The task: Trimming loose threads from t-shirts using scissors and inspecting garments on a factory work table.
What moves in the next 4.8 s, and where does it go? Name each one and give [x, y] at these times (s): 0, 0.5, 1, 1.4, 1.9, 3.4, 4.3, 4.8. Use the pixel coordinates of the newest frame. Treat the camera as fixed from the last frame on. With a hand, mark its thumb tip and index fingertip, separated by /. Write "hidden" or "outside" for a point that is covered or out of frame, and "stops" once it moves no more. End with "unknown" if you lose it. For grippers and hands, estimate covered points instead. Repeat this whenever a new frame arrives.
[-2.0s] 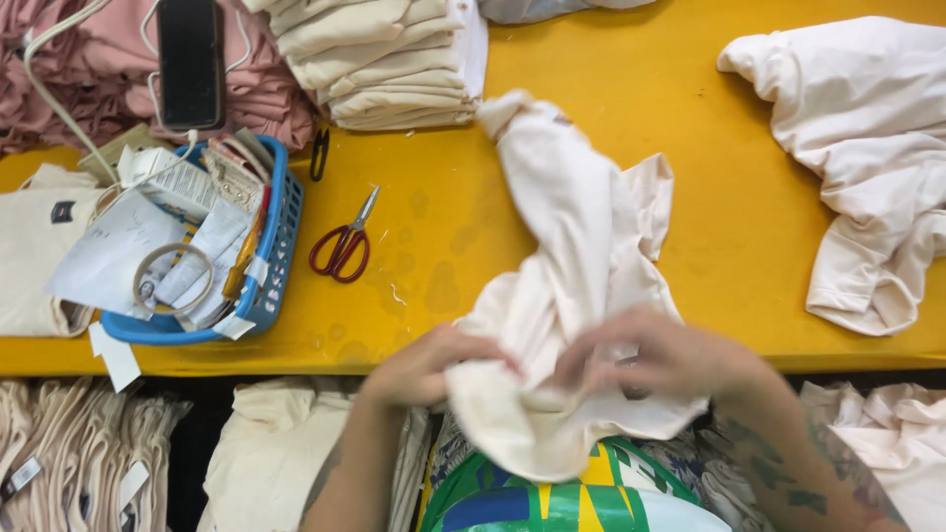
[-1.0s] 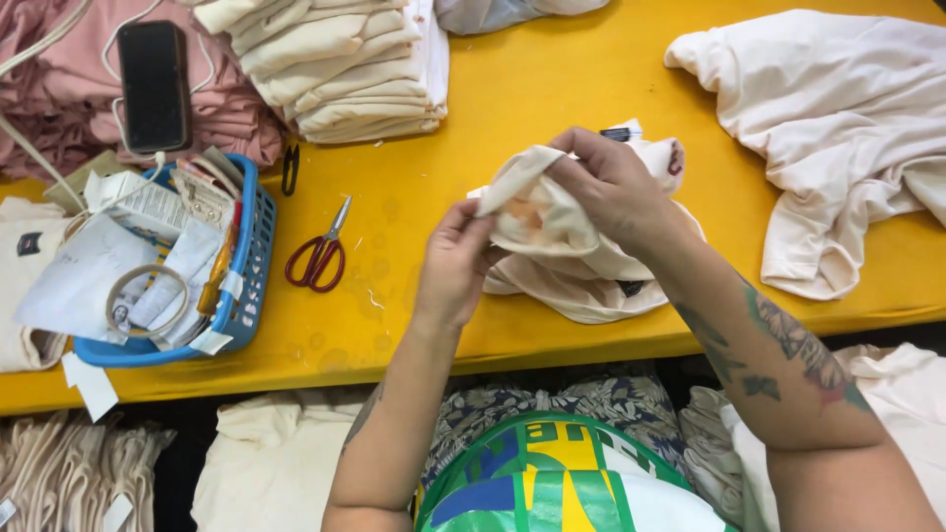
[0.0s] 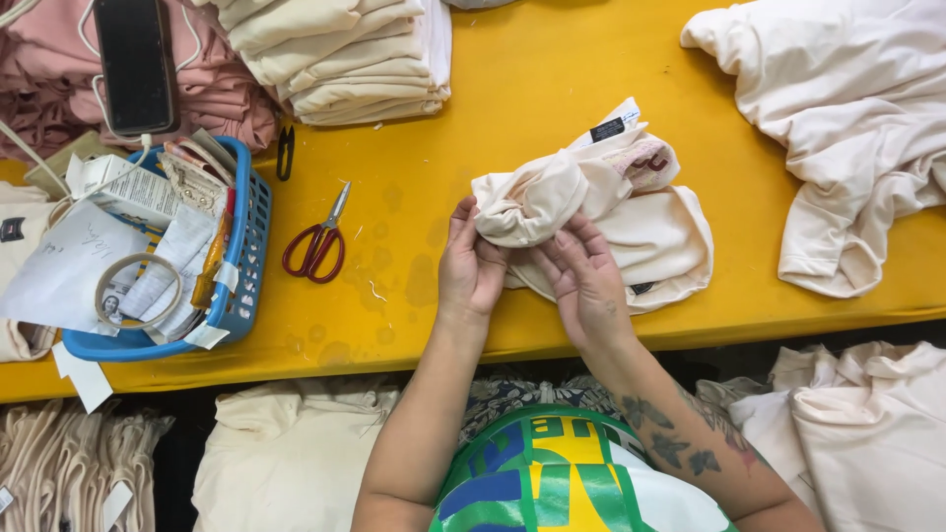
cream t-shirt: [599, 207] [591, 219] [593, 216] [598, 213] [594, 212] [591, 213] [687, 240] [648, 247]
red-handled scissors: [319, 241] [323, 233] [387, 254] [451, 243] [454, 243] [442, 244] [368, 228] [368, 228]
left hand: [472, 208]/[471, 198] [363, 242]/[357, 229] [419, 270]/[401, 256] [437, 273]/[437, 226] [440, 272]/[442, 231] [429, 265]/[425, 235] [584, 251]/[586, 234] [557, 188]/[560, 158]
right hand: [560, 237]/[570, 213] [522, 207]/[527, 194] [514, 206]/[515, 190] [510, 211]/[511, 195] [504, 213]/[505, 195] [491, 217]/[499, 197] [838, 136]/[886, 125] [553, 161]/[577, 112]

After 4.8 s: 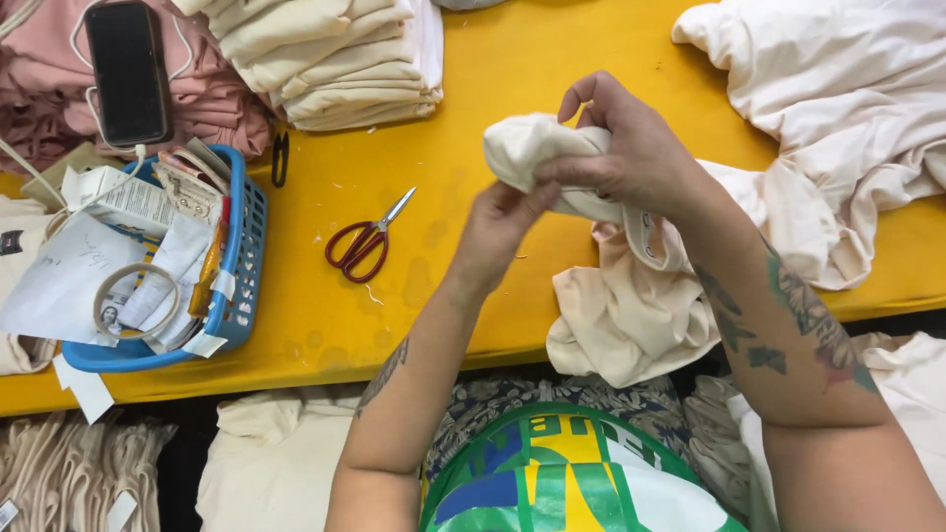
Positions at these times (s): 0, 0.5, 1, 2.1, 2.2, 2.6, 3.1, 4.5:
cream t-shirt: [643, 251] [650, 239] [671, 231] [611, 259] [622, 260] [640, 188] [660, 201] [671, 202]
left hand: [551, 195]/[553, 164] [410, 145]/[418, 157] [591, 245]/[577, 212] [548, 198]/[531, 170] [527, 176]/[527, 166] [483, 180]/[474, 181] [477, 206]/[485, 194] [480, 220]/[475, 196]
right hand: [546, 168]/[569, 119] [642, 43]/[674, 19] [603, 235]/[605, 215] [579, 172]/[554, 166] [584, 156]/[567, 150] [594, 149]/[582, 145] [513, 222]/[521, 191] [565, 180]/[591, 131]

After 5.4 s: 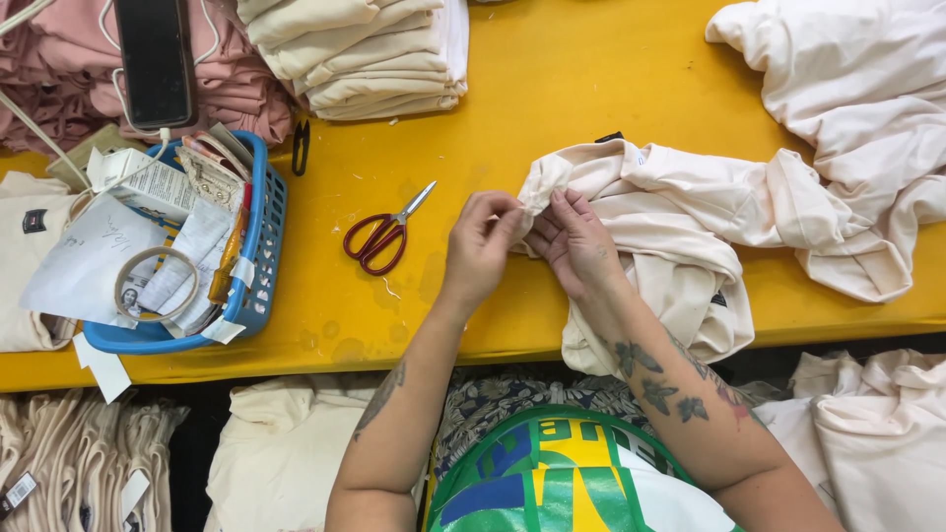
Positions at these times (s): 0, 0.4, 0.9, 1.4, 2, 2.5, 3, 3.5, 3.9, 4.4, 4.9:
red-handled scissors: [386, 233] [386, 233] [389, 230] [451, 262] [471, 251] [467, 254] [468, 252] [480, 258] stops
left hand: [518, 211]/[521, 210] [492, 199]/[496, 197] [389, 254]/[371, 241] [438, 288]/[437, 250] [460, 277]/[455, 238] [459, 281]/[450, 237] [460, 276]/[450, 233] [472, 291]/[464, 243] [473, 295]/[465, 249] stops
right hand: [556, 194]/[556, 195] [517, 220]/[527, 206] [537, 214]/[546, 208] [527, 218]/[533, 193] [518, 228]/[526, 201] [515, 227]/[524, 202] [511, 231]/[519, 206] [534, 222]/[527, 204] [553, 208]/[547, 199] [552, 208]/[546, 202] [550, 211]/[543, 206]

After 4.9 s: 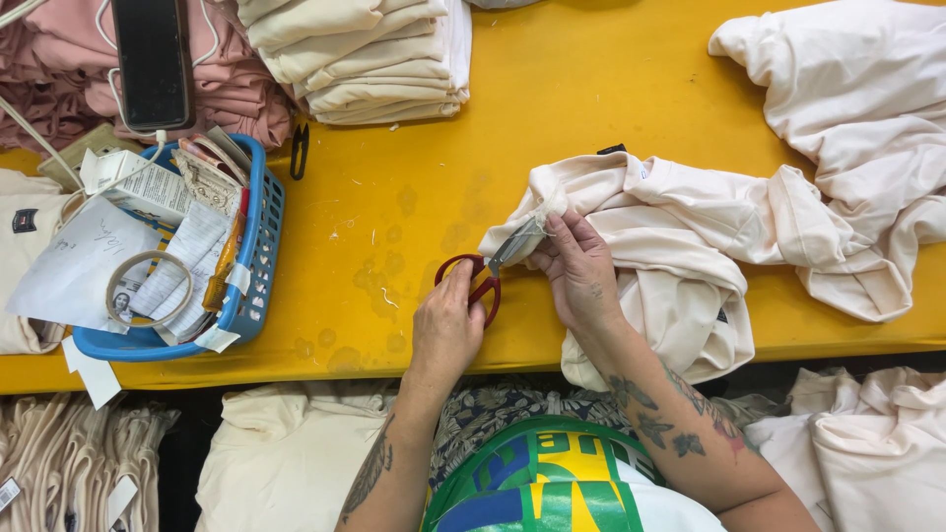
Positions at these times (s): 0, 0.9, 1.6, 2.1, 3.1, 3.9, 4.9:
red-handled scissors: [483, 270] [483, 271] [482, 270] [483, 270] [398, 246] [390, 253] [390, 253]
left hand: [474, 303]/[470, 260] [477, 306]/[469, 259] [473, 306]/[467, 259] [472, 308]/[468, 262] [400, 272]/[386, 248] [500, 346]/[500, 346] [465, 244]/[453, 225]
right hand: [551, 218]/[544, 213] [531, 231]/[538, 211] [524, 234]/[533, 212] [522, 235]/[530, 212] [539, 227]/[533, 202] [541, 229]/[537, 222] [480, 281]/[466, 271]

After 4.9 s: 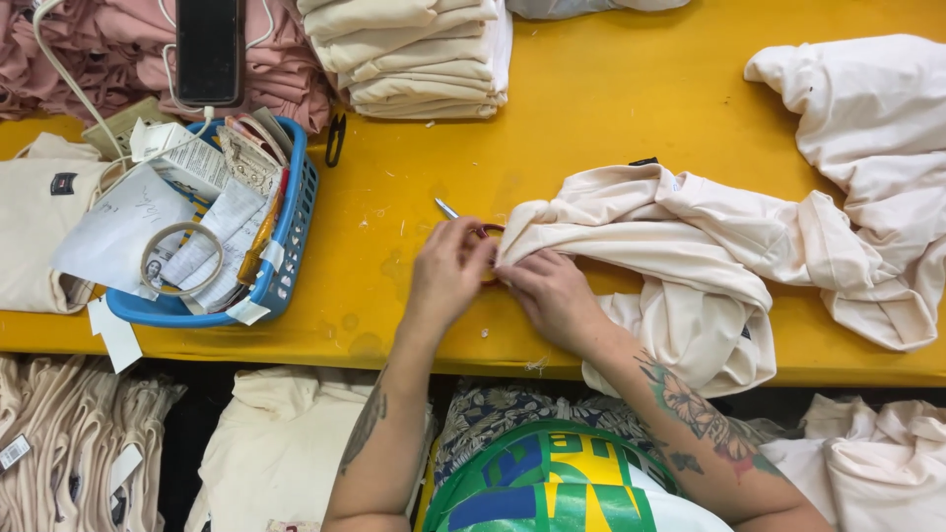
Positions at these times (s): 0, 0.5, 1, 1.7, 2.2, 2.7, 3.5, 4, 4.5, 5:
red-handled scissors: [466, 229] [466, 229] [472, 245] [433, 263] [441, 275] [464, 279] [386, 251] stops
left hand: [493, 245]/[483, 226] [485, 224]/[486, 218] [481, 269]/[469, 250] [403, 289]/[400, 267] [405, 299]/[420, 263] [428, 293]/[435, 276] [499, 235]/[480, 216] [508, 203]/[508, 194] [516, 205]/[521, 190] [511, 236]/[520, 235]
right hand: [504, 283]/[492, 272] [529, 282]/[523, 263] [517, 282]/[515, 281] [524, 264]/[521, 271] [528, 258]/[526, 260] [527, 256]/[525, 264] [521, 248]/[523, 249] [633, 219]/[616, 244] [597, 236]/[563, 220] [551, 270]/[555, 218]

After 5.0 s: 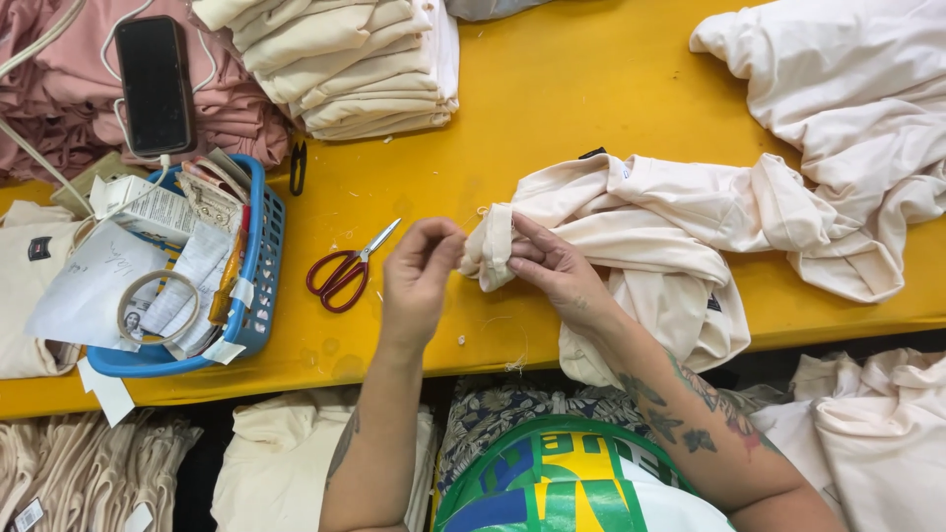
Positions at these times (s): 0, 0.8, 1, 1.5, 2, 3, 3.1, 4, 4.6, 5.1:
cream t-shirt: [659, 239] [657, 238] [657, 238] [656, 240] [657, 240] [647, 241] [645, 240] [557, 212] [580, 289] [588, 288]
left hand: [458, 237]/[466, 235] [457, 239]/[458, 236] [495, 251]/[489, 242] [460, 234]/[463, 232] [465, 274]/[465, 270] [473, 297]/[471, 260] [491, 299]/[484, 255] [238, 73]/[221, 38] [411, 214]/[431, 213] [592, 328]/[586, 326]
right hand: [514, 264]/[511, 213] [508, 260]/[494, 240] [509, 265]/[491, 242] [504, 259]/[479, 250] [500, 247]/[486, 253] [581, 246]/[551, 235] [572, 259]/[554, 243] [929, 16]/outside [733, 237]/[728, 223] [743, 224]/[738, 226]

